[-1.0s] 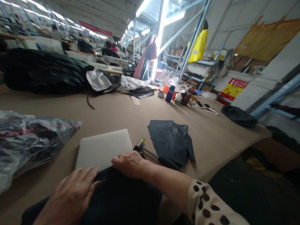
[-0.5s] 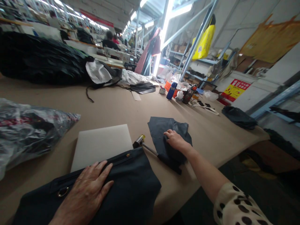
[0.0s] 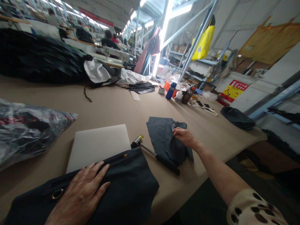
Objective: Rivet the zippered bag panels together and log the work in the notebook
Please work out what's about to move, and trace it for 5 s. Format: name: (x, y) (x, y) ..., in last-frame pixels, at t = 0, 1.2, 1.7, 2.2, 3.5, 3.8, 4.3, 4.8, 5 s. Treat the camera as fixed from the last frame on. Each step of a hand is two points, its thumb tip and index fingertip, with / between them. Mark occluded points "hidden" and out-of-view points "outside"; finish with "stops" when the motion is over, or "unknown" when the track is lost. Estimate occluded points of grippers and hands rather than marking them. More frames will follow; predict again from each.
dark zippered bag panel: (177, 144) (182, 145) hidden outside (71, 186) stops
dark zippered bag panel: (158, 133) (158, 133) (158, 133) (158, 133) (165, 140) (165, 139) (162, 123) hidden outside
left hand: (107, 185)/(109, 166) (107, 180)/(108, 164) outside/(126, 217) unknown
right hand: (176, 137)/(174, 138) (182, 124)/(181, 125) (151, 203)/(138, 205) (127, 169)/(131, 173) (175, 131)/(176, 132) (175, 136)/(178, 137) (184, 127)/(182, 128) (115, 190)/(116, 183) (120, 167)/(127, 170)

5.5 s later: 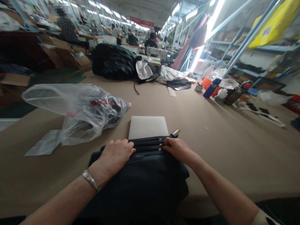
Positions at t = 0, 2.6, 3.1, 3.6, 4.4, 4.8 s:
dark zippered bag panel: (141, 181) (155, 191) stops
small zipper pull tabs with rivets: hidden (64, 132) (106, 147) (145, 162) (157, 137) (157, 137)
left hand: (133, 150)/(130, 150) (66, 125)/(76, 135) unknown

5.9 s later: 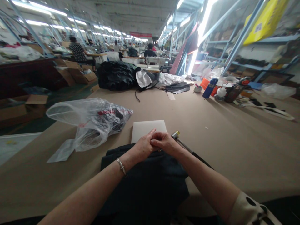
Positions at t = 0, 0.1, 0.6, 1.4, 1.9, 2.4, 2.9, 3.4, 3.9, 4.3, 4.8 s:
small zipper pull tabs with rivets: (154, 139) (153, 138) (158, 141) (159, 144) (159, 142) (158, 142) (157, 142) (158, 149) stops
left hand: (161, 148)/(156, 129) (162, 145)/(160, 137) (159, 142)/(157, 148) (160, 143)/(155, 149) (157, 136)/(155, 136) unknown
right hand: (150, 142)/(151, 143) (153, 139)/(155, 141) (160, 141)/(162, 142) (164, 145)/(160, 146) (161, 142)/(159, 143) (147, 151)/(145, 152) (159, 143)/(159, 141) (162, 149)/(159, 150) (164, 150)/(160, 150) (174, 148)/(173, 149) (197, 155)/(193, 153)

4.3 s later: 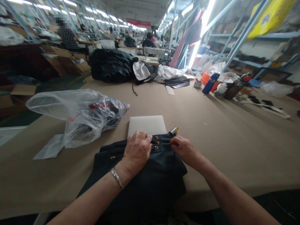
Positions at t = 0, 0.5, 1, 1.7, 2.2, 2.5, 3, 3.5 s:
dark zippered bag panel: (145, 184) (145, 184) (145, 184) (145, 184) (145, 184) (145, 184) (138, 177) outside
black and yellow mallet: (174, 132) (191, 146) (176, 150) (186, 152) (179, 165) (194, 149) hidden hidden
left hand: (151, 145)/(151, 139) (153, 149)/(154, 139) (152, 149)/(153, 139) (152, 149)/(154, 139) (152, 149)/(154, 139) (149, 152)/(150, 138) (138, 167)/(133, 155) outside
right hand: (173, 145)/(171, 146) (196, 152)/(191, 149) (182, 156)/(178, 156) (188, 161)/(183, 154) (184, 174)/(180, 169) (197, 157)/(195, 151) unknown

